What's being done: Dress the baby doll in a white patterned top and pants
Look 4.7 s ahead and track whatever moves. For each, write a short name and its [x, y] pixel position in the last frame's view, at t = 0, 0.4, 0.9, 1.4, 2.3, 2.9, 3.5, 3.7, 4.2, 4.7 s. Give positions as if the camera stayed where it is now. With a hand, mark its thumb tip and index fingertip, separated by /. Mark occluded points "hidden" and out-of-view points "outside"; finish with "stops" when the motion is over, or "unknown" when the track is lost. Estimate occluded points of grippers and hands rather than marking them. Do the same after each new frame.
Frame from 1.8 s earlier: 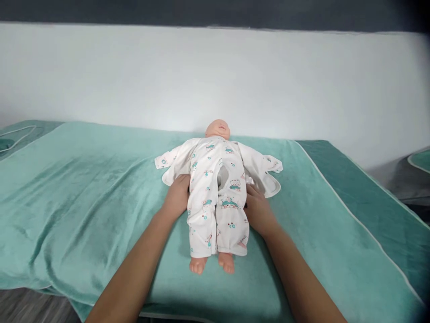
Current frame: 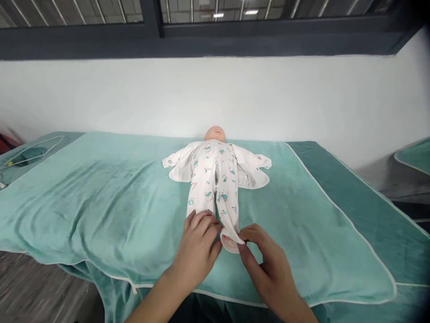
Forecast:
white patterned baby pants: [214, 190] [213, 193] [212, 195] [212, 198] [214, 195] [213, 198] [213, 218] stops
left hand: [219, 238]/[226, 229] [221, 248]/[226, 251] [210, 250]/[217, 248] [184, 187]/[188, 187] [203, 182]/[206, 172] [194, 181]/[198, 178] [192, 189]/[195, 194] [183, 184]/[190, 181] [175, 180]/[179, 176] [174, 178]/[174, 173]
right hand: [241, 242]/[236, 242] [242, 251]/[234, 250] [234, 255]/[221, 244] [240, 196]/[233, 194] [227, 186]/[224, 186] [231, 191]/[227, 192] [258, 181]/[259, 180] [259, 182]/[271, 179] [237, 170]/[232, 159] [230, 176]/[230, 181]

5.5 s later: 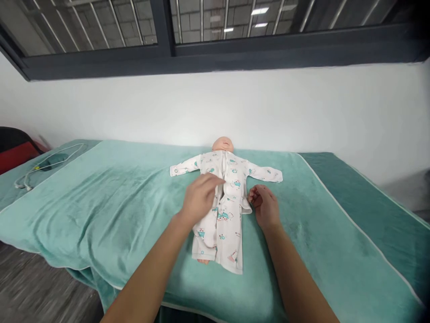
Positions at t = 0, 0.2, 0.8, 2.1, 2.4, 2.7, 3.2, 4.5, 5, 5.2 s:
left hand: [210, 187]/[223, 186] [217, 200]/[229, 198] [213, 154]/[215, 156] [222, 148]/[221, 148] [223, 147]/[221, 148] [223, 150]/[221, 148] [218, 154]/[218, 152] [224, 159]/[221, 159] [223, 159]/[221, 158] [222, 162]/[221, 162]
right hand: [256, 185]/[254, 191] [256, 185]/[254, 192] [229, 153]/[232, 158] [223, 150]/[222, 151] [221, 154]/[222, 152] [220, 158]/[221, 154] [222, 156]/[226, 159] [224, 162]/[225, 162] [219, 169]/[220, 159] [219, 171]/[224, 163]

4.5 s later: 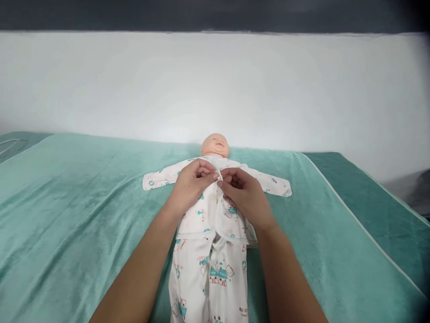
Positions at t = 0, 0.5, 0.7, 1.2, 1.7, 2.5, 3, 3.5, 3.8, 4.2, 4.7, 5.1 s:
left hand: [219, 173]/[214, 171] [219, 174]/[215, 170] [216, 179]/[215, 176] [213, 206]/[212, 204] [216, 197]/[214, 200] [218, 199]/[214, 196] [212, 203]/[212, 196] [210, 208]/[215, 203] [203, 170]/[207, 169] [212, 171]/[217, 156] [213, 172]/[218, 157] [214, 171]/[220, 160]
right hand: [219, 179]/[221, 175] [212, 189]/[214, 172] [211, 192]/[219, 178] [223, 205]/[233, 213] [222, 191]/[229, 203] [221, 186]/[222, 199] [220, 187]/[222, 199] [234, 177]/[232, 185] [230, 177]/[223, 172] [221, 181]/[215, 173] [217, 178]/[215, 163] [219, 171]/[215, 162]

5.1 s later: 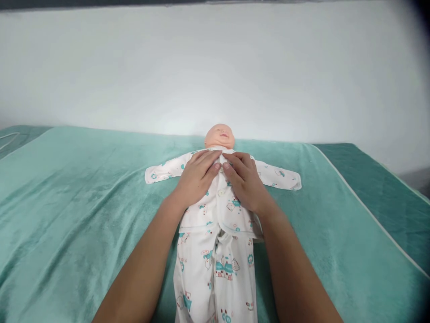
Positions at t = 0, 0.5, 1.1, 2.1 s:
left hand: [220, 164]/[226, 152] [219, 163]/[225, 153] [216, 163]/[222, 154] [146, 179]/[148, 170]
right hand: [226, 164]/[221, 154] [224, 164]/[221, 155] [233, 162]/[229, 154] [297, 185]/[294, 178]

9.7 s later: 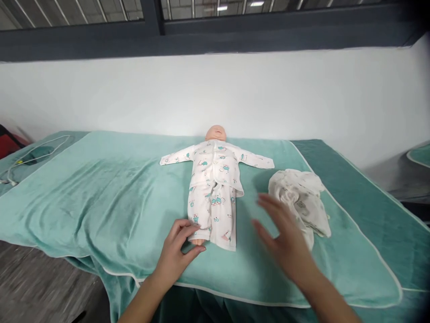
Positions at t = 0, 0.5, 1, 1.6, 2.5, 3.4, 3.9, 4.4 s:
left hand: [201, 243]/[199, 228] [196, 241]/[202, 228] [192, 241]/[199, 230] [187, 247]/[190, 245] [189, 164]/[190, 164] [196, 161]/[197, 159] [201, 165]/[199, 158] [201, 163]/[199, 155]
right hand: [256, 220]/[256, 202] [209, 237]/[205, 233] [212, 245]/[203, 242] [232, 252]/[226, 250] [240, 162]/[241, 164] [238, 162]/[237, 164] [239, 160]/[235, 161] [237, 160]/[235, 157]

